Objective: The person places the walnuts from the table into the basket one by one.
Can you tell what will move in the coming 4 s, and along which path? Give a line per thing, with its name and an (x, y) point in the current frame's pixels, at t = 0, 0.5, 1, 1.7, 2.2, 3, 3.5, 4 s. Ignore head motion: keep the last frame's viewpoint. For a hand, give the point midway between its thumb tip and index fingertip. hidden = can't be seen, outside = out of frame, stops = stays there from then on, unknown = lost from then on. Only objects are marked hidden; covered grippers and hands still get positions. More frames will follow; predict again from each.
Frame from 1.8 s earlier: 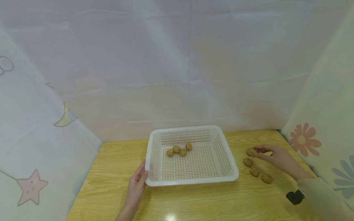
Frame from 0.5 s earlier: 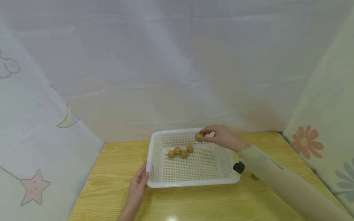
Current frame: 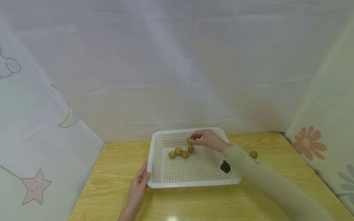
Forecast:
brown walnut: (190, 141) (189, 150) (188, 154) stops
right hand: (195, 141) (193, 151) (191, 154) (201, 143) (218, 142) (249, 147) (260, 152) (257, 153)

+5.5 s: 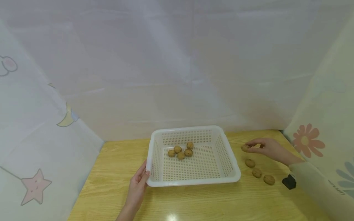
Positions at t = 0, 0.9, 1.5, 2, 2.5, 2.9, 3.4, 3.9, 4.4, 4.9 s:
brown walnut: (245, 148) (217, 134) (196, 133) (187, 139) (185, 146) stops
right hand: (252, 149) (222, 134) (200, 135) (191, 141) (188, 147) (187, 148) (189, 145) (197, 139) (217, 139) (239, 146)

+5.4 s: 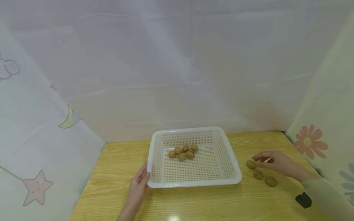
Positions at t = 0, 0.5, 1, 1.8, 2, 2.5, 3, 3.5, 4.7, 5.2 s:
brown walnut: (271, 182) (271, 182) (270, 181) (261, 169) (256, 166) (243, 155) (225, 145) (208, 137) (191, 148) (189, 149)
right hand: (259, 163) (277, 178) (277, 181) (268, 169) (264, 165) (249, 155) (230, 145) (213, 137) (194, 148) (192, 150)

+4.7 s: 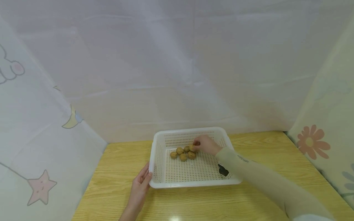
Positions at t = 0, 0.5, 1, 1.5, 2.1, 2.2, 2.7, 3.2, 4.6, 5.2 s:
brown walnut: (260, 175) (260, 175) (260, 175) (260, 175) (260, 175) (260, 175) (260, 175) (260, 175) (260, 175) (254, 165)
right hand: (196, 148) (194, 150) (196, 148) (202, 140) (225, 140) (230, 141) (250, 155) (262, 171) (265, 175) (262, 166)

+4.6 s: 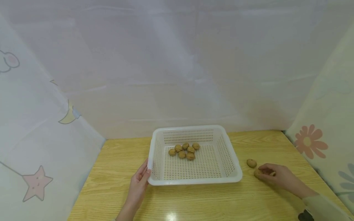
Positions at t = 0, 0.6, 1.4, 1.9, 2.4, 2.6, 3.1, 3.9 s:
brown walnut: (258, 174) (253, 164) (226, 149) (204, 142) (192, 143) (188, 145) (186, 149) (186, 152)
right hand: (263, 174) (260, 165) (229, 151) (207, 144) (196, 144) (192, 146) (188, 150) (193, 143)

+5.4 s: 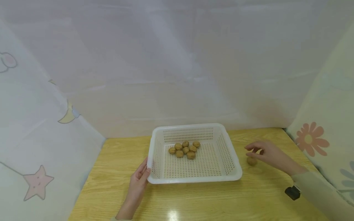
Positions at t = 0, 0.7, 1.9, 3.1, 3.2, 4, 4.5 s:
brown walnut: (252, 161) (252, 161) (250, 151) (203, 132) (200, 133) (190, 141) (189, 143)
right hand: (250, 153) (257, 161) (255, 153) (208, 133) (204, 134) (193, 141) (193, 143)

